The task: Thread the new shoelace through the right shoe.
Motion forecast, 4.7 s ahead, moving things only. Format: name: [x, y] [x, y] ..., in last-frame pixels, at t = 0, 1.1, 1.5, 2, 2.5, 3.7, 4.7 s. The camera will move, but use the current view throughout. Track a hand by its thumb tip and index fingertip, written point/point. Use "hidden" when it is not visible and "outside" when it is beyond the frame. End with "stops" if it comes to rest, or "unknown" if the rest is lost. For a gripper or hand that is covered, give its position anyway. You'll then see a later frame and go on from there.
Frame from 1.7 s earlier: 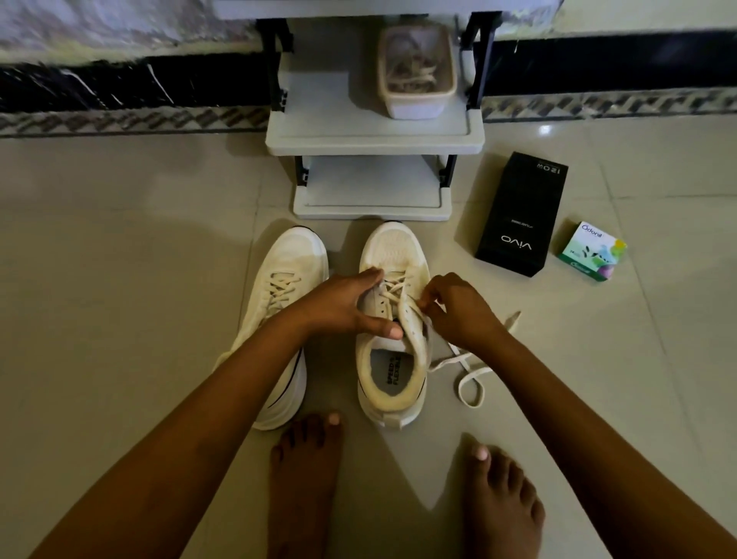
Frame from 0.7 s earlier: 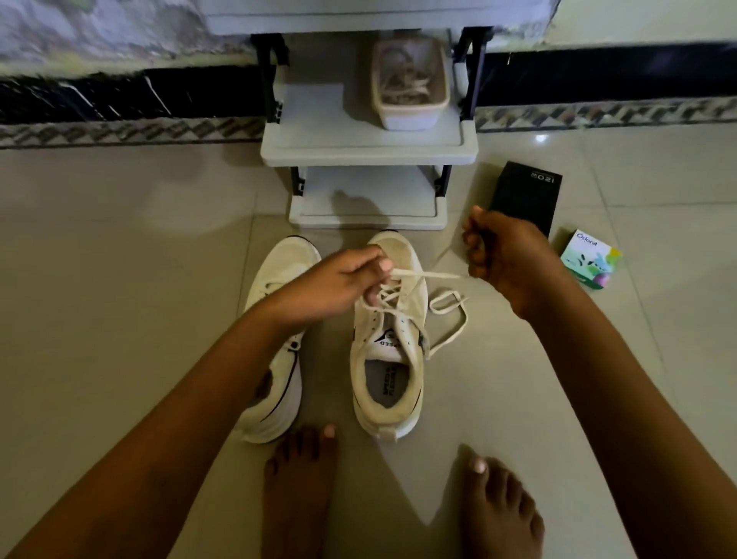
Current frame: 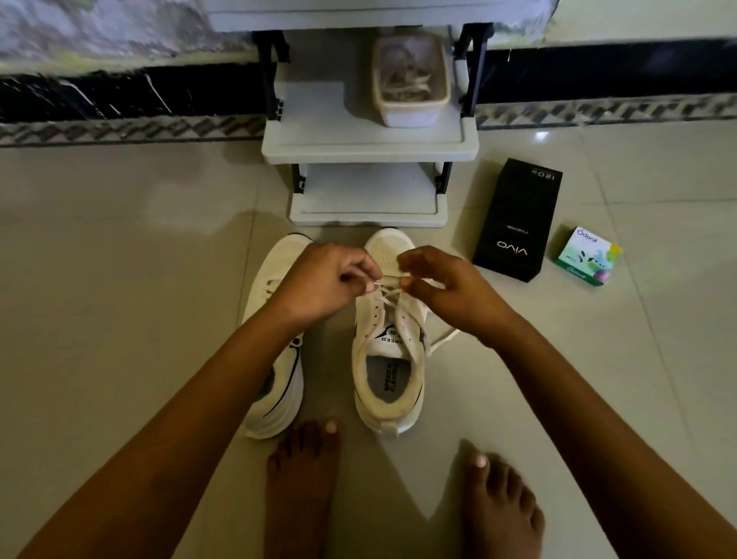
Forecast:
white shoelace: [395, 294] [388, 291] [388, 289] [387, 287] [382, 290] [388, 293] [372, 294]
left hand: [375, 283]/[386, 275] [361, 313]/[373, 301] [373, 298]/[382, 294] [369, 297]/[382, 299] [332, 215]/[347, 221] [374, 296]/[367, 309] [358, 264]/[368, 278]
right hand: [399, 279]/[395, 260] [386, 299]/[385, 301] [384, 300]/[385, 303] [384, 297]/[386, 301] [382, 312]/[396, 271] [379, 319]/[395, 272] [383, 317]/[398, 266]

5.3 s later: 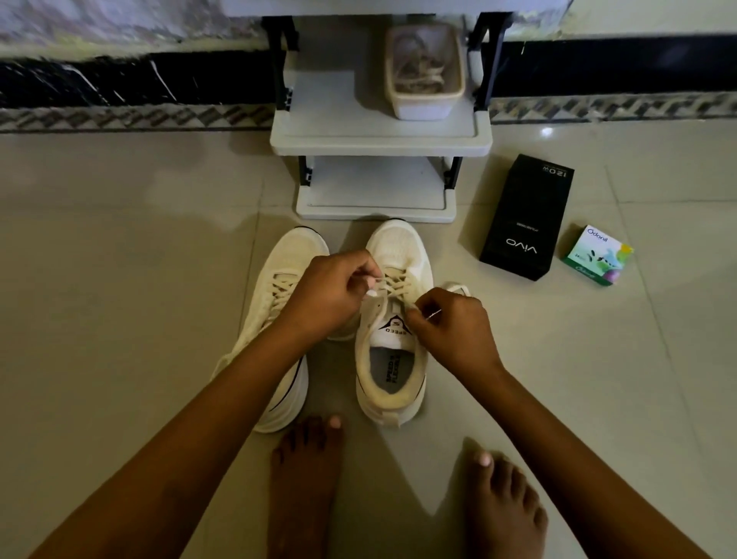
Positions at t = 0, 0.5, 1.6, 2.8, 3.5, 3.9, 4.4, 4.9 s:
white shoelace: [391, 285] [408, 297] [428, 297] [404, 296] [407, 300] [425, 308] [425, 313] [429, 316]
left hand: [371, 273]/[382, 274] [404, 306]/[402, 292] [403, 330]/[393, 279] stops
right hand: [405, 307]/[412, 307] [423, 309]/[415, 313] [464, 248]/[449, 262] [419, 294]/[424, 295] [422, 297]/[424, 291] [460, 265]/[452, 279] [426, 303]/[435, 307] [432, 287]/[434, 297]

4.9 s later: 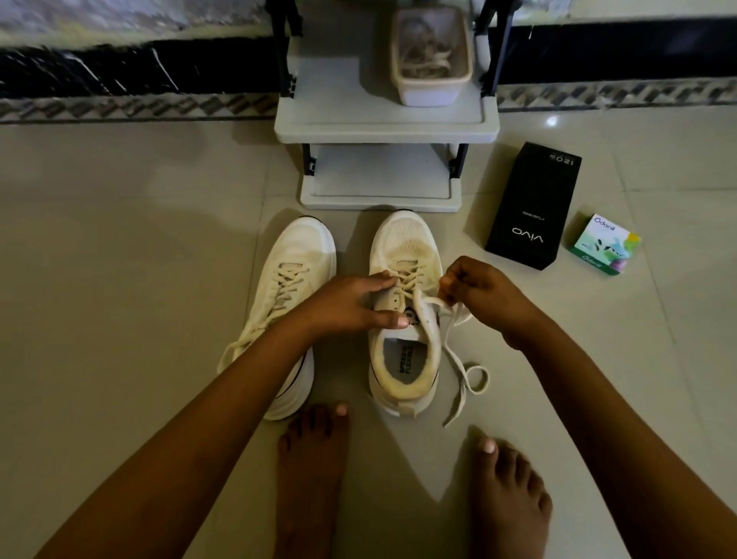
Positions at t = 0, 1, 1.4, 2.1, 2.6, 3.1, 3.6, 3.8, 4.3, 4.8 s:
white shoelace: [435, 304] [423, 286] [420, 286] [407, 283] [403, 282] [401, 280] [405, 277] [405, 277] [400, 285] [399, 280]
left hand: [407, 318]/[399, 271] [362, 270]/[374, 280] [361, 277]/[359, 278] [403, 310]/[403, 276] [377, 306]/[392, 290] [374, 306]/[385, 289] [378, 296]/[392, 284] [381, 291]/[392, 291] [349, 212]/[364, 220] [348, 208]/[362, 222]
right hand: [438, 275]/[440, 286] [478, 229]/[470, 229] [473, 256]/[480, 254] [410, 284]/[406, 279] [404, 296]/[400, 291] [397, 293]/[396, 291] [397, 293]/[399, 298] [397, 295]/[398, 299] [395, 304]/[416, 266] [400, 308]/[414, 259]

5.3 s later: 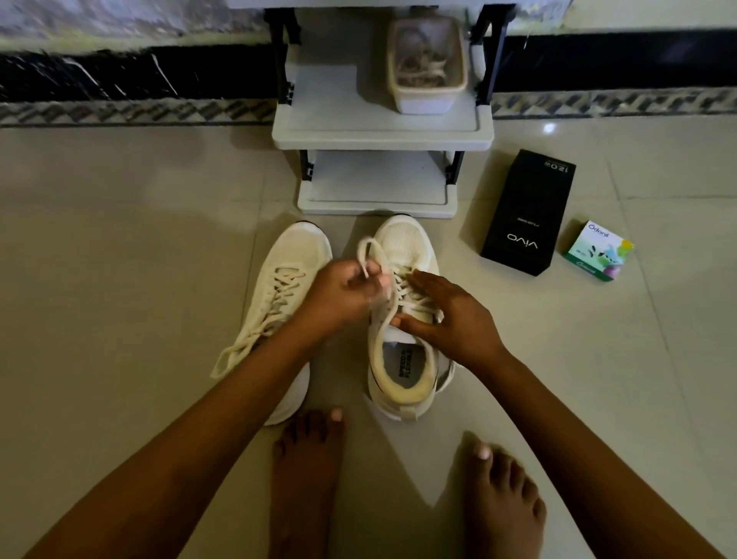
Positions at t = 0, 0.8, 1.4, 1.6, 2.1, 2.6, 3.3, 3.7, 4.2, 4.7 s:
white shoelace: [395, 284] [397, 288] [406, 296] [409, 292] [392, 291] [403, 278] [413, 296] [418, 298] [421, 293] [409, 291]
left hand: [388, 272]/[391, 279] [393, 294]/[381, 293] [405, 310]/[399, 295] [409, 315]/[397, 292] [348, 251]/[363, 267] [393, 268]/[403, 282] [417, 295]/[415, 285] [421, 295]/[416, 287] [424, 288]/[418, 274] [395, 329]/[395, 277]
right hand: [392, 316]/[409, 266] [393, 316]/[410, 266] [416, 313]/[423, 305] [455, 282]/[444, 286] [408, 318]/[426, 300] [414, 305]/[420, 302] [426, 306]/[422, 305] [422, 306]/[414, 299] [428, 303]/[417, 293] [442, 280]/[434, 285]

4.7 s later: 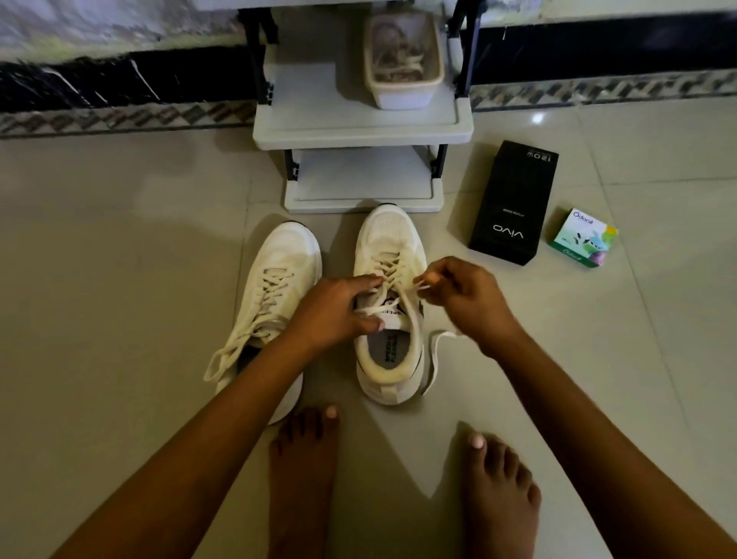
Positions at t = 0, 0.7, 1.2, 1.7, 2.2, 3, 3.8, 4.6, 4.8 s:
white shoelace: [396, 286] [393, 285] [405, 289] [419, 290] [404, 287] [421, 269] [403, 286] [393, 279] [392, 280]
left hand: [385, 325]/[382, 273] [390, 316]/[384, 273] [390, 319]/[383, 274] [394, 317]/[385, 272] [394, 319]/[385, 273] [425, 273]/[435, 278] [362, 276]/[369, 270] [399, 321]/[386, 289] [386, 304]/[385, 289]
right hand: [428, 274]/[420, 279] [405, 294]/[407, 279] [432, 241]/[425, 256] [442, 243]/[436, 268] [408, 286]/[411, 281] [442, 191]/[412, 183] [436, 261]/[444, 268] [402, 295]/[403, 292] [399, 298]/[401, 295]

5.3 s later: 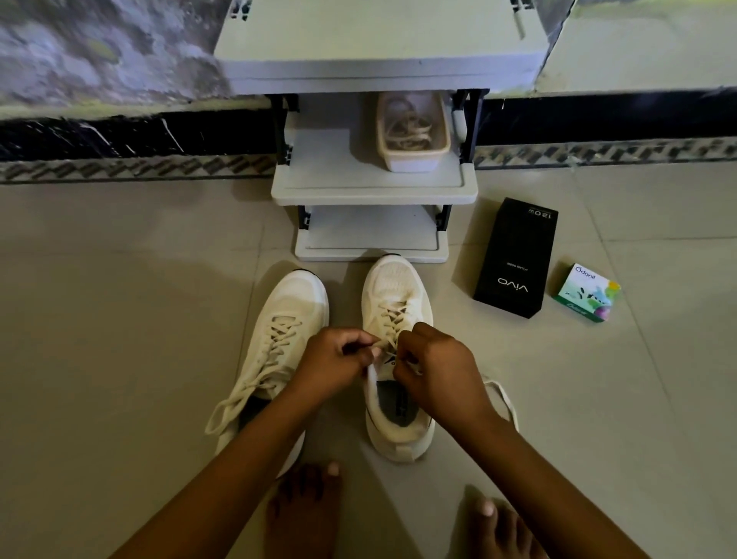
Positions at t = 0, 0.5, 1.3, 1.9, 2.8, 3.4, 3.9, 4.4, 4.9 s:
left hand: [376, 348]/[383, 342] [376, 348]/[382, 340] [358, 298]/[372, 307] [351, 287]/[365, 299] [360, 310]/[367, 327] [344, 321]/[333, 343] [372, 336]/[392, 335] [411, 359]/[406, 348] [408, 361]/[402, 363]
right hand: [395, 367]/[395, 360] [388, 353]/[392, 357] [392, 358]/[405, 324] [393, 362]/[404, 323] [392, 359]/[408, 321] [433, 337]/[426, 339] [404, 367]/[416, 349] [418, 362]/[417, 357] [415, 362]/[416, 350]

